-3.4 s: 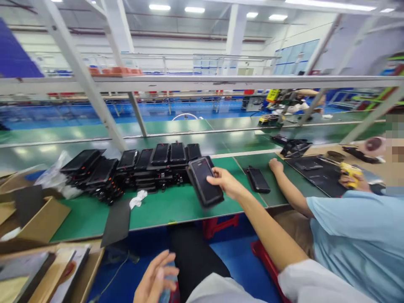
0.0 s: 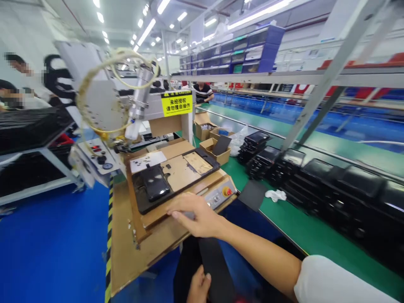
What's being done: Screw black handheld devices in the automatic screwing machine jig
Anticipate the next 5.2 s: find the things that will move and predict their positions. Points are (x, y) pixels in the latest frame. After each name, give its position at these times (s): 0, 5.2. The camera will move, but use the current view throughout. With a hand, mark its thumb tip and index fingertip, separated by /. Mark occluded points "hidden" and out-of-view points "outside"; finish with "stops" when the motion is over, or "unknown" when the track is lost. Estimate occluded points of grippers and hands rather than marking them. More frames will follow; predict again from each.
right hand: (176, 215)/(168, 214) outside

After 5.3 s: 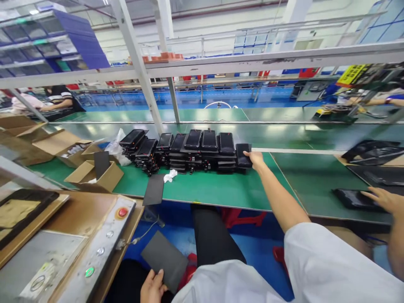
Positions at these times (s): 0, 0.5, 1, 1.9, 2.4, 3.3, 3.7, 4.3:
black handheld device: (244, 154) (198, 188) (186, 190) (190, 190) (185, 187) hidden hidden (187, 189)
black foam sheet: (164, 259) (161, 253) (160, 261) (160, 269) (149, 277) outside outside outside
black foam sheet: (244, 165) (198, 209) (185, 206) stops
left hand: (168, 267)/(160, 268) (162, 260)/(161, 259) (161, 270)/(160, 267) (160, 269)/(164, 266) (153, 280)/(156, 269) outside outside outside/(102, 283)
right hand: (244, 151)/(247, 151) (200, 185)/(203, 174) (187, 187)/(189, 179) (187, 193)/(182, 185) (176, 209)/(169, 202) outside outside outside/(116, 267)

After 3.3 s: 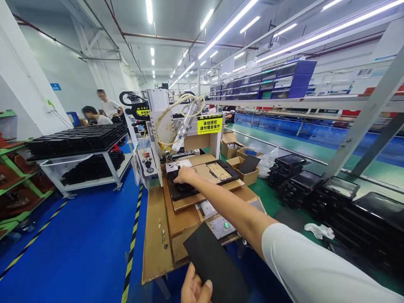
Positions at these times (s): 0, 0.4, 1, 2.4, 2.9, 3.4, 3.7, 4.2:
black handheld device: (183, 184) (193, 197) (290, 271) hidden hidden hidden hidden hidden
black handheld device: hidden hidden (356, 273) (356, 273) (356, 273) (356, 273) (356, 276) (331, 276)
black foam sheet: (216, 265) (218, 249) outside hidden hidden hidden hidden hidden
black foam sheet: (352, 295) (352, 295) (352, 295) (352, 295) (352, 295) (348, 300) outside outside
left hand: (211, 275)/(200, 249) (212, 253)/(205, 234) (261, 262)/(256, 244) unknown
right hand: (174, 183)/(180, 174) (197, 210)/(204, 194) (289, 286)/(290, 252) unknown

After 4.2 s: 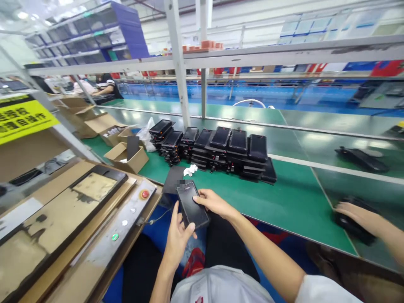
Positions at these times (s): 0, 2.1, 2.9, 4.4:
black handheld device: (192, 205) (20, 259) (19, 258) outside
black foam sheet: (194, 226) hidden (153, 275) (150, 276)
right hand: (193, 196)/(193, 198) outside outside outside

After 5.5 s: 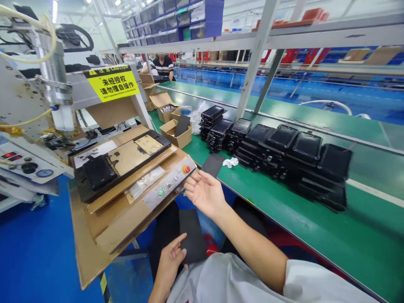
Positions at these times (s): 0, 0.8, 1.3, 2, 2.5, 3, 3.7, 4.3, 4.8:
black foam sheet: (193, 237) (202, 226) (193, 226) (184, 225) stops
left hand: (188, 246)/(187, 233) (202, 232)/(199, 226) unknown
right hand: (198, 173)/(195, 181) (237, 188)/(249, 192) (229, 165)/(227, 162) (227, 167)/(227, 170) (224, 163)/(228, 170) (224, 164)/(225, 166) stops

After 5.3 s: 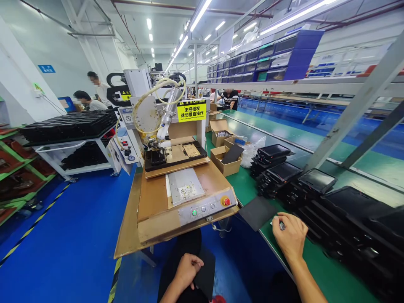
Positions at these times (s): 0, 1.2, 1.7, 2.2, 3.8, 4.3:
black handheld device: (155, 157) (155, 157) (153, 166) (163, 170) (359, 292) (359, 292)
black foam sheet: (205, 271) hidden hidden (158, 297) outside outside
crumpled white cloth: (281, 226) (291, 232) stops
right hand: (277, 218)/(277, 222) (158, 171)/(169, 159) (147, 167)/(161, 154) (148, 165)/(167, 152) outside unknown

